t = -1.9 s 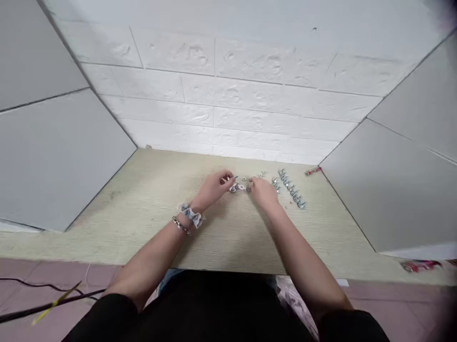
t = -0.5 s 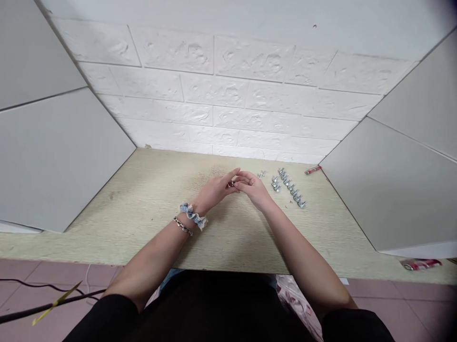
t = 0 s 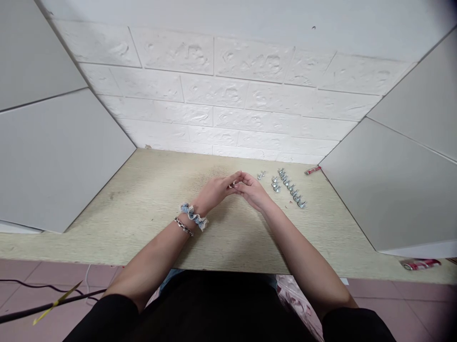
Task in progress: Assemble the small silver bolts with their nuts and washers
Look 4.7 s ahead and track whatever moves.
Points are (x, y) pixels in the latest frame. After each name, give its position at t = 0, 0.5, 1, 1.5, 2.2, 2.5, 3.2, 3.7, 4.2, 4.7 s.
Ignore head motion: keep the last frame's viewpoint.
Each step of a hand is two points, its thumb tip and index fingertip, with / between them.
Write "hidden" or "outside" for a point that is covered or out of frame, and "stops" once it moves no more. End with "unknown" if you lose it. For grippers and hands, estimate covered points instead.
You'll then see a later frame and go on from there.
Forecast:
small silver bolt: (233, 182) (231, 180) (229, 178) (229, 178) (227, 179) (225, 180) (224, 184) (224, 185) (228, 182) (233, 178)
silver bolt with wide washer: (276, 184) (276, 184) (276, 184) (270, 181) (261, 176) (244, 179) (235, 198) stops
small silver nut: hidden hidden hidden hidden hidden hidden (231, 189) (231, 189) (235, 186) (236, 178)
left hand: (238, 189)/(242, 172) (233, 181)/(232, 184) (231, 178)/(228, 184) (231, 180)/(228, 185) (229, 179)/(228, 183) (227, 181)/(227, 186) (223, 187)/(223, 191) (224, 187)/(223, 192) (224, 181)/(228, 177) (237, 182)/(237, 178)
right hand: (234, 185)/(236, 177) (240, 181)/(241, 176) (242, 189)/(238, 187) (270, 178)/(269, 177) (266, 176)/(259, 172) (244, 180)/(240, 175) (234, 196)/(231, 194) (235, 188)/(231, 186) (237, 187)/(234, 188) (238, 176)/(240, 176)

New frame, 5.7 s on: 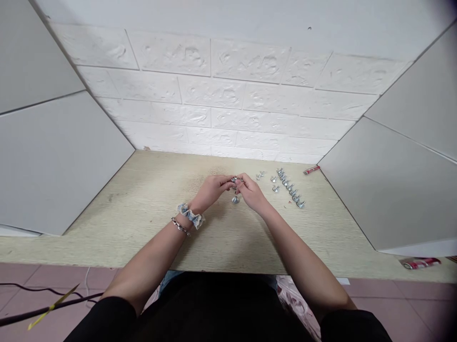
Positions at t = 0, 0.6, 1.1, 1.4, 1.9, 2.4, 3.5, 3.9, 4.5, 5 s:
right hand: (235, 180)/(234, 185) (240, 179)/(236, 176) (239, 175)/(236, 188) (235, 181)/(235, 180) (240, 175)/(235, 185) (239, 179)/(239, 175) (241, 173)/(234, 186) (235, 183)/(235, 178) (237, 176)/(234, 185) (240, 175)/(236, 180)

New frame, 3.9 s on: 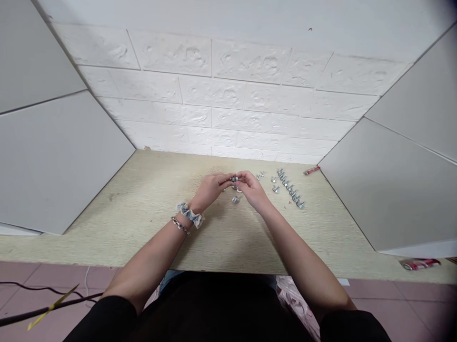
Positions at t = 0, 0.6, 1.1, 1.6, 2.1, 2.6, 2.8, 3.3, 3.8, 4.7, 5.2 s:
small silver nut: (234, 179) (236, 179) (237, 180) (237, 180) (238, 182) (237, 180) (239, 181) (235, 177) (239, 180) (239, 180) (242, 185)
left hand: (234, 182)/(237, 177) (236, 184)/(239, 179) (235, 184)/(238, 178) (235, 184)/(239, 177) (237, 185)/(239, 178) (236, 185)/(239, 176) (236, 185)/(238, 176) (235, 182)/(238, 175) (237, 185)/(239, 177) (236, 185)/(239, 177) (240, 190)/(244, 185)
right hand: (235, 182)/(235, 178) (237, 176)/(234, 185) (240, 174)/(236, 180) (236, 185)/(239, 180) (243, 172)/(244, 192) (240, 183)/(241, 175) (244, 172)/(243, 185) (237, 180)/(237, 179) (245, 170)/(241, 188) (243, 170)/(243, 195) (243, 170)/(242, 191)

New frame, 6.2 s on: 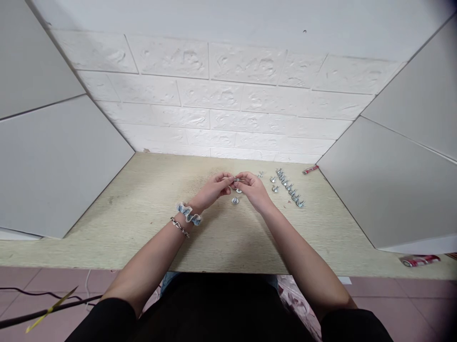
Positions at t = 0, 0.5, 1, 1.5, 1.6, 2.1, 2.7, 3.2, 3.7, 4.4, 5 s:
left hand: (236, 178)/(234, 181) (238, 184)/(239, 180) (235, 179)/(236, 176) (235, 178)/(230, 176) (235, 179)/(228, 181) (234, 178)/(228, 187) (237, 182)/(229, 191) (232, 180)/(229, 189) (228, 174)/(227, 184) (234, 183)/(228, 192) (232, 181)/(228, 190)
right hand: (233, 183)/(236, 178) (240, 173)/(244, 194) (236, 179)/(237, 182) (237, 181)/(234, 178) (237, 181)/(234, 178) (236, 182)/(233, 179) (238, 175)/(244, 195) (234, 181)/(235, 186) (237, 180)/(238, 192) (238, 175)/(238, 192) (232, 185)/(234, 185)

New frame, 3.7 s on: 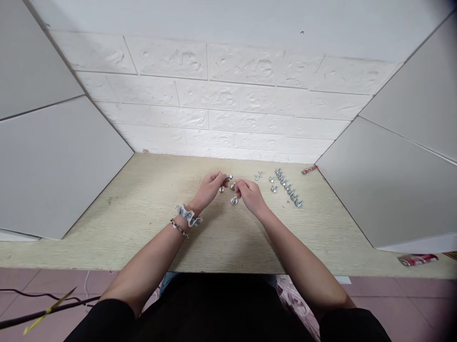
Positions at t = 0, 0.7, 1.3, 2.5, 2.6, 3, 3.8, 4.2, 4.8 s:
small silver nut: (231, 177) (235, 185) (232, 182) (234, 183) (234, 183) (233, 180) (233, 179) (235, 184) (233, 184)
left hand: (227, 175)/(226, 184) (233, 183)/(227, 193) (231, 181)/(227, 191) (232, 181)/(225, 191) (231, 181)/(224, 191) (229, 179)/(225, 189) (228, 176)/(226, 187) (232, 181)/(228, 192) (232, 182)/(227, 193)
right hand: (236, 181)/(237, 193) (236, 175)/(237, 192) (231, 186)/(233, 186) (236, 175)/(235, 188) (234, 176)/(234, 185) (232, 184)/(236, 177) (241, 173)/(233, 191) (237, 174)/(235, 192) (233, 178)/(234, 185)

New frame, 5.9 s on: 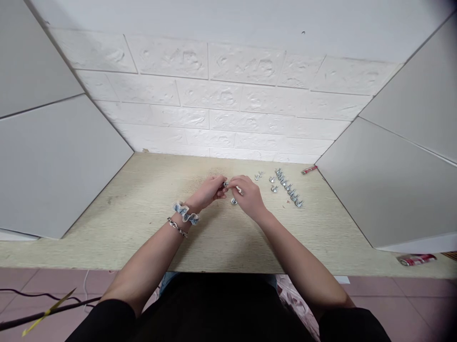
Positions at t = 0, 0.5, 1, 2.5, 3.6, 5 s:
left hand: (228, 180)/(225, 188) (225, 177)/(224, 183) (228, 175)/(225, 187) (225, 175)/(225, 186) (227, 178)/(226, 191) (236, 180)/(239, 180)
right hand: (234, 187)/(226, 190) (234, 188)/(224, 187) (233, 181)/(230, 192) (239, 194)/(234, 193) (237, 194)/(236, 196) (229, 186)/(227, 180)

